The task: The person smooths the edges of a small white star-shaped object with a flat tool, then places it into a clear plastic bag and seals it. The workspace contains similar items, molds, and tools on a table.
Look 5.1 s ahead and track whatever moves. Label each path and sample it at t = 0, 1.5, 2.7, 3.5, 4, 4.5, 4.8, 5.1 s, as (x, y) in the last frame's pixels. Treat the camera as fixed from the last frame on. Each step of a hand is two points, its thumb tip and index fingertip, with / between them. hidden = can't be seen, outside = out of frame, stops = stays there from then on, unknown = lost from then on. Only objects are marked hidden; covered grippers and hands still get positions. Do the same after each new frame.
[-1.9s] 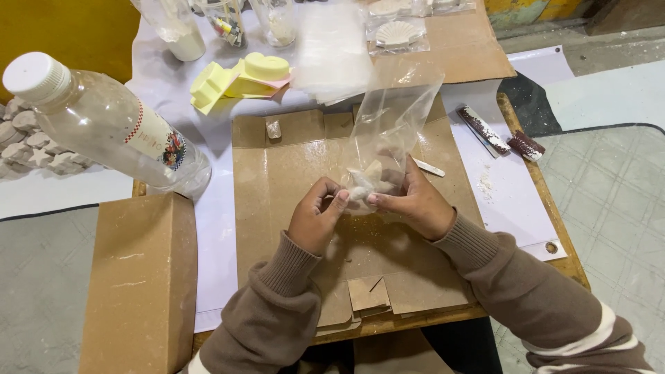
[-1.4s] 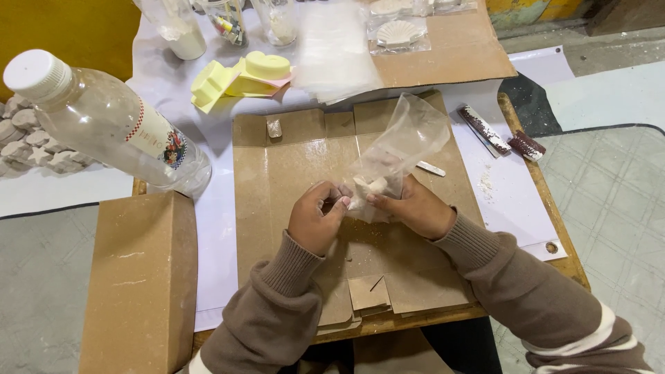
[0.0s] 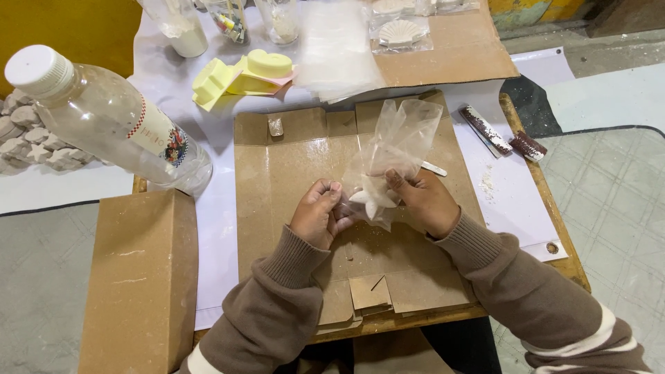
white plaster star: (372, 196) (360, 191) (350, 194) (340, 178) (344, 173) (347, 171) (354, 173) (362, 170)
clear plastic bag: (390, 161) (355, 167) (318, 158) (299, 164) (307, 169) (307, 172) (313, 171) (316, 176)
left hand: (337, 187)/(337, 189) (329, 183)/(333, 183) (319, 174)/(314, 174) (342, 179)/(310, 165) (317, 174)/(322, 174) (319, 174)/(318, 178) (326, 176)/(327, 178) (346, 182)/(341, 177)
right hand: (388, 172)/(386, 189) (374, 185)/(372, 181) (362, 208)/(364, 159) (360, 198)/(360, 203) (376, 179)/(373, 182) (374, 179)/(378, 168) (369, 188)/(380, 162) (380, 175)/(387, 172)

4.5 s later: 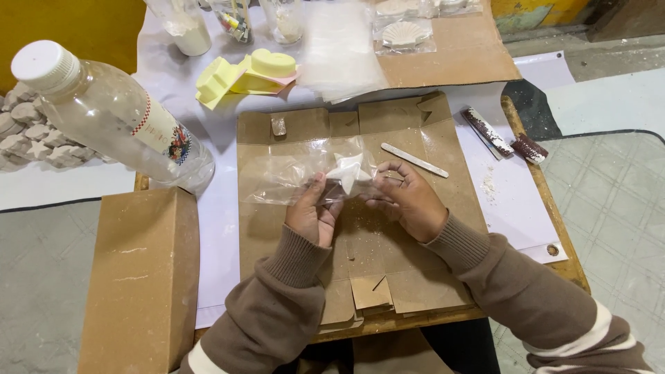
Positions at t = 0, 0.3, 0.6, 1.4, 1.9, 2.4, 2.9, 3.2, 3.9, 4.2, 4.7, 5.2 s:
white plaster star: (349, 172) (356, 175) (364, 171) (347, 171) (339, 180) (367, 185) (373, 176) (377, 172) (367, 190) (362, 200) (365, 216) (386, 211)
clear plastic bag: (310, 172) (315, 172) (318, 177) (304, 178) (303, 163) (380, 151) (403, 145) (420, 150) (406, 163) (374, 175) (375, 183) (381, 189)
left hand: (321, 175)/(320, 179) (328, 177)/(329, 179) (348, 183)/(343, 179) (367, 187)/(328, 180) (365, 191)/(332, 168) (374, 208)/(343, 164) (361, 201)/(353, 175) (349, 185)/(349, 190) (369, 194)/(347, 165) (346, 178)/(349, 178) (344, 188)/(346, 185) (382, 208)/(374, 193)
right hand: (376, 181)/(380, 169) (371, 189)/(382, 164) (382, 176)/(389, 174) (358, 191)/(365, 199) (387, 175)/(388, 156) (375, 189)/(380, 168) (379, 175)/(383, 158) (382, 174)/(383, 167) (365, 186)/(373, 198) (380, 185)/(376, 179) (394, 177)/(386, 173) (411, 174)/(402, 169)

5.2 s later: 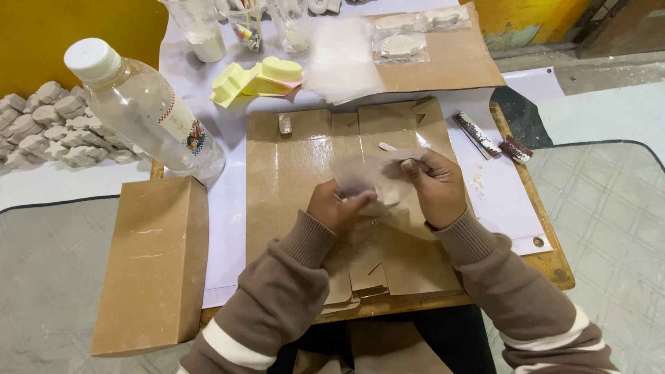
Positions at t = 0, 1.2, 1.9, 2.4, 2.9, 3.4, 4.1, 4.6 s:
white plaster star: (380, 196) (376, 194) (360, 187) (358, 183) stops
clear plastic bag: (376, 177) (376, 175) (368, 166) (346, 149) (349, 150) (350, 149) (350, 151) (342, 149)
left hand: (377, 195)/(370, 182) (380, 203)/(375, 184) (371, 188)/(352, 175) (353, 189)/(337, 168) (357, 192)/(344, 172) stops
right hand: (402, 160)/(394, 156) (394, 160)/(394, 153) (370, 186)/(372, 180) (424, 160)/(408, 154) (404, 162)/(406, 133) (378, 178)/(379, 160) (389, 163)/(388, 157) (390, 163)/(388, 161)

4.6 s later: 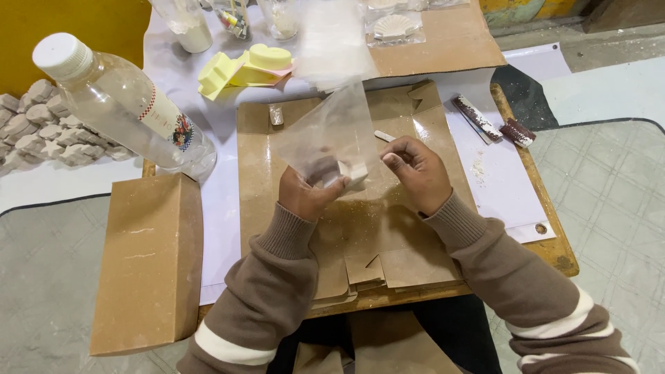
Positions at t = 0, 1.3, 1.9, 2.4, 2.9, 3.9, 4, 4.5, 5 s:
clear plastic bag: (335, 140) (365, 143) (369, 141) (377, 131) (403, 139) (346, 124) (359, 128) (375, 130) (366, 132)
left hand: (349, 180)/(338, 161) (372, 189)/(347, 159) (359, 199)/(338, 151) (363, 198)/(340, 152) (356, 190)/(339, 149) (356, 185)/(336, 151) (353, 187)/(338, 157) (364, 199)/(353, 171) (362, 193)/(351, 164)
right hand: (384, 153)/(382, 152) (374, 159)/(373, 152) (388, 165)/(374, 166) (462, 108)/(434, 106) (349, 184)/(373, 182) (414, 179)/(395, 175) (393, 201)/(378, 193) (387, 158)/(365, 146) (384, 159)/(387, 98)

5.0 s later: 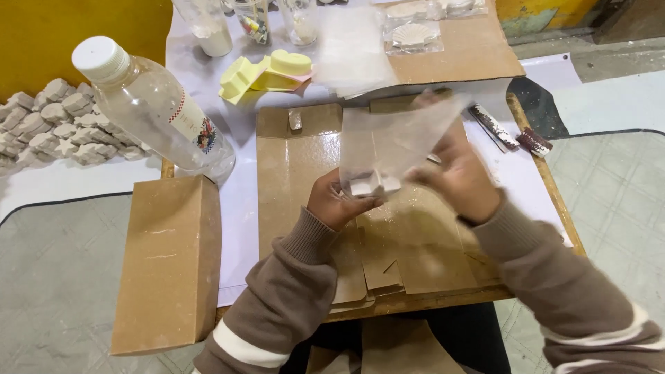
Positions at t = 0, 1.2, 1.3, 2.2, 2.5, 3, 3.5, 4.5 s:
clear plastic bag: (387, 143) (380, 158) (382, 153) (379, 171) (380, 171) (381, 182) (378, 181) (375, 181)
left hand: (381, 204)/(370, 174) (352, 163)/(353, 162) (352, 163)/(352, 163) (345, 165)/(344, 170) (344, 168)/(344, 171) (341, 166)/(344, 169) (339, 164)/(342, 168) (334, 165)/(337, 168)
right hand: (409, 172)/(410, 111) (410, 155)/(408, 156) (417, 156)/(429, 135) (404, 165)/(406, 159) (408, 168)/(412, 152) (401, 174)/(411, 153) (433, 164)/(435, 156) (407, 174)/(413, 169)

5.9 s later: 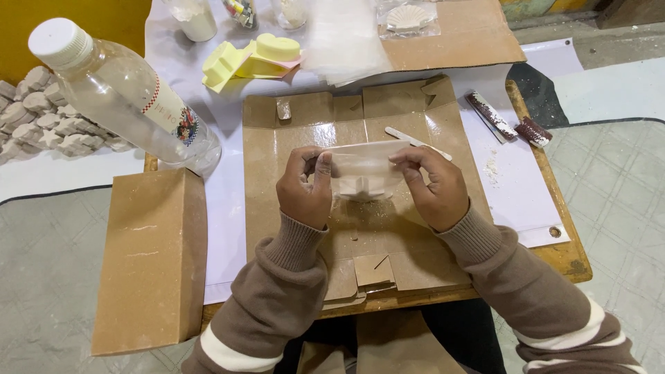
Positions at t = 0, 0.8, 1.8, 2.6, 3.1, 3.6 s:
white plaster star: (363, 187) (360, 187) (367, 185) (367, 187) (367, 189) (378, 191)
clear plastic bag: (364, 171) (360, 173) (368, 179) (367, 182) (367, 185) (376, 190)
left hand: (322, 152)/(325, 156) (318, 150)/(312, 142) (360, 175)/(356, 170) (357, 175)/(353, 169) (350, 164)/(344, 159) (367, 202)/(370, 177)
right hand: (404, 162)/(393, 161) (388, 170)/(387, 157) (383, 172)/(385, 161) (381, 174)/(382, 163) (387, 167)/(383, 159) (392, 174)/(381, 173)

